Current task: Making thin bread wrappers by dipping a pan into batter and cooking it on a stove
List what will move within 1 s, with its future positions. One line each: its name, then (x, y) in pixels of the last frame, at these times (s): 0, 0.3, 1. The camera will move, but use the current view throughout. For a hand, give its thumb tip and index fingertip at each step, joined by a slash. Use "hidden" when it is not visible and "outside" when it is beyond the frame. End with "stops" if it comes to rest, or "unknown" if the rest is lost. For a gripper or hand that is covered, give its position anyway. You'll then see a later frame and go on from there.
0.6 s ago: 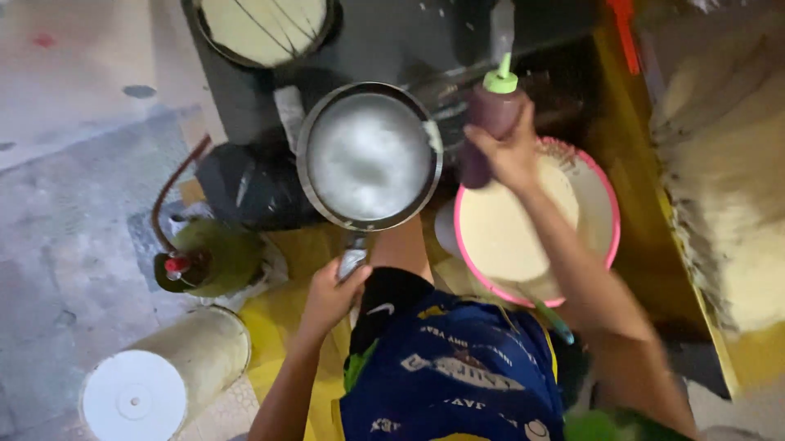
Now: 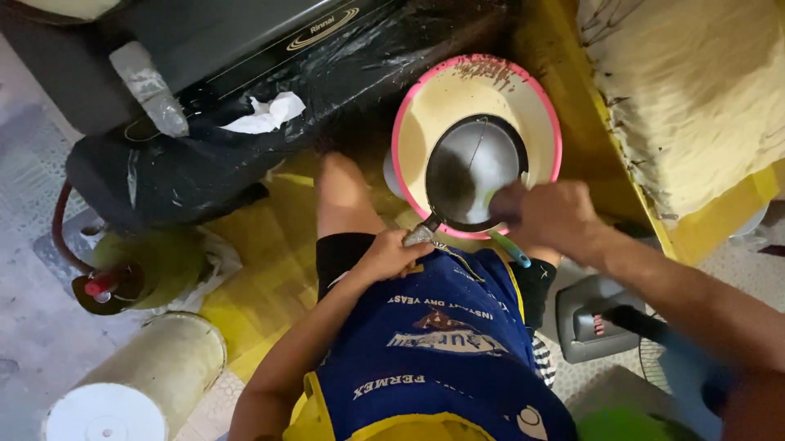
metal frying pan with wrapped handle: (476, 174) (461, 153) (252, 87)
brown squeeze bottle with green cap: (512, 203) (525, 183) hidden
left hand: (432, 246)/(415, 253) (416, 234)/(403, 240) (305, 255)/(292, 250)
right hand: (515, 223)/(524, 186) (516, 211)/(535, 173) (367, 114)/(387, 70)

